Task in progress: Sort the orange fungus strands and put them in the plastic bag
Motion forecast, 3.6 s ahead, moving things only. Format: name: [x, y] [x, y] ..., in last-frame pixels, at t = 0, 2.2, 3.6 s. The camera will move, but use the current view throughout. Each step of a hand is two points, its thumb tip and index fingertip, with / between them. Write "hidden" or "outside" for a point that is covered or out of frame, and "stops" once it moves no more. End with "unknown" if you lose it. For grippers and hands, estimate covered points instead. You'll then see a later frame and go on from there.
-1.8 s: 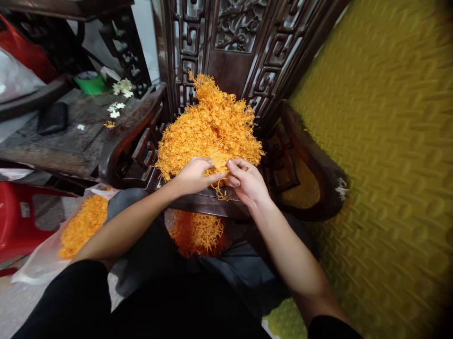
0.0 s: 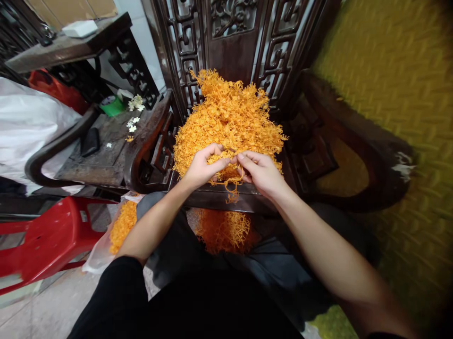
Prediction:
branched orange sprig: [231, 171] [238, 190] [241, 192]
left hand: [229, 160]/[217, 161] [102, 215]/[100, 201] [238, 176]/[240, 144]
right hand: [237, 153]/[233, 164] [241, 164]/[250, 167] [234, 164]/[231, 162]

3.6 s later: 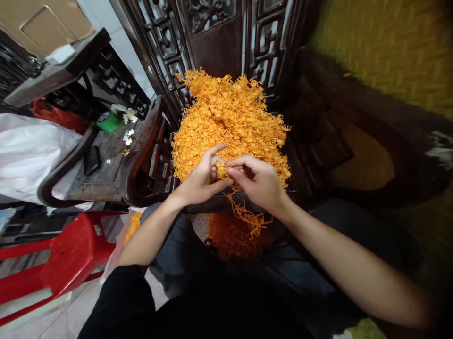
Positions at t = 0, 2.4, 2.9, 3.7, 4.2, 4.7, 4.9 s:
large pile of orange strands: [230, 122] [230, 122] [230, 122] [216, 143] [216, 146] [224, 144] [226, 144]
left hand: [234, 182]/[231, 147] [147, 228]/[138, 227] [141, 225]/[130, 226] [189, 198]/[183, 201] [239, 114]/[213, 91] [227, 118]/[215, 102] [220, 133]/[215, 114]

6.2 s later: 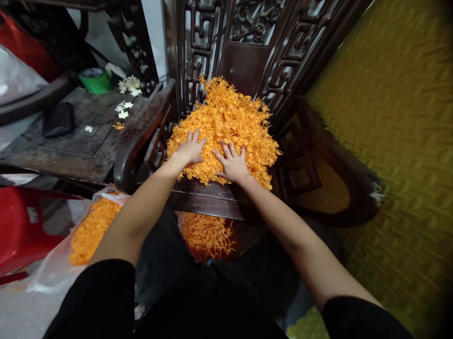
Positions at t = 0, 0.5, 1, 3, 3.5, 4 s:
large pile of orange strands: [224, 135] [223, 139] [223, 142] [242, 134] [356, 88] [242, 143]
left hand: [202, 162]/[206, 139] [201, 163]/[208, 140] [201, 164]/[207, 140] [203, 136]/[199, 124] unknown
right hand: [216, 174]/[212, 150] [252, 157]/[256, 152] [289, 101]/[290, 106] [274, 145]/[278, 132] [324, 148]/[370, 98] [236, 173]/[228, 170]

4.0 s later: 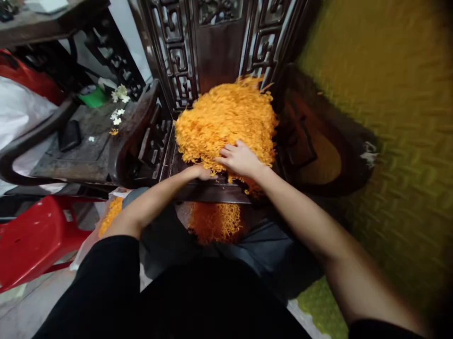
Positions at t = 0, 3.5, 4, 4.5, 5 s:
tangled cluster of orange strands: hidden [232, 152] [210, 173] [216, 166] [222, 165]
left hand: [218, 164]/[213, 169] [229, 164]/[233, 154] [199, 137]/[202, 134] [217, 150]/[214, 135] [231, 158]/[222, 141]
right hand: [225, 155]/[219, 154] [286, 57]/[259, 77] [209, 167]/[216, 168] [218, 164]/[222, 139] [226, 149]/[228, 152]

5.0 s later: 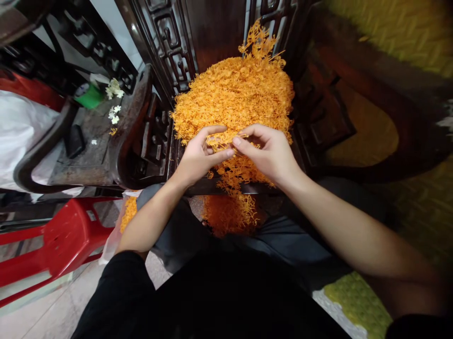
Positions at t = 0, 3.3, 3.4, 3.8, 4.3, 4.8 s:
tangled cluster of orange strands: [229, 160] [211, 167] [198, 187] [223, 174] [223, 200] [220, 208]
left hand: [239, 152]/[227, 132] [215, 145]/[204, 147] [220, 157]/[205, 159] [225, 149]/[231, 161] [241, 164]/[228, 188] [243, 187]/[221, 206]
right hand: [232, 141]/[235, 144] [229, 119]/[241, 137] [295, 69]/[296, 101] [245, 139]/[234, 139] [303, 104]/[302, 123] [276, 120]/[289, 136]

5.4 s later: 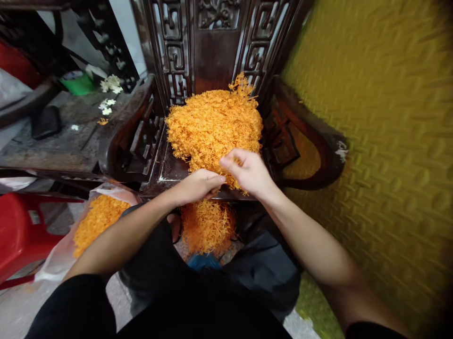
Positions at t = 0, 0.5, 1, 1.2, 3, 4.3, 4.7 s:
tangled cluster of orange strands: [210, 196] [204, 169] [193, 188] [190, 175] [211, 153] [206, 177] [217, 174]
left hand: [231, 181]/[212, 197] [180, 135]/[199, 134] [220, 164]/[203, 160] [202, 147]/[191, 143] [197, 130]/[185, 129] [202, 129]/[198, 127] [223, 167]/[215, 144]
right hand: [224, 147]/[232, 159] [198, 170]/[200, 158] [242, 130]/[235, 145] [253, 127]/[245, 136] [244, 142]/[246, 154] [197, 168]/[200, 166] [212, 151]/[223, 159]

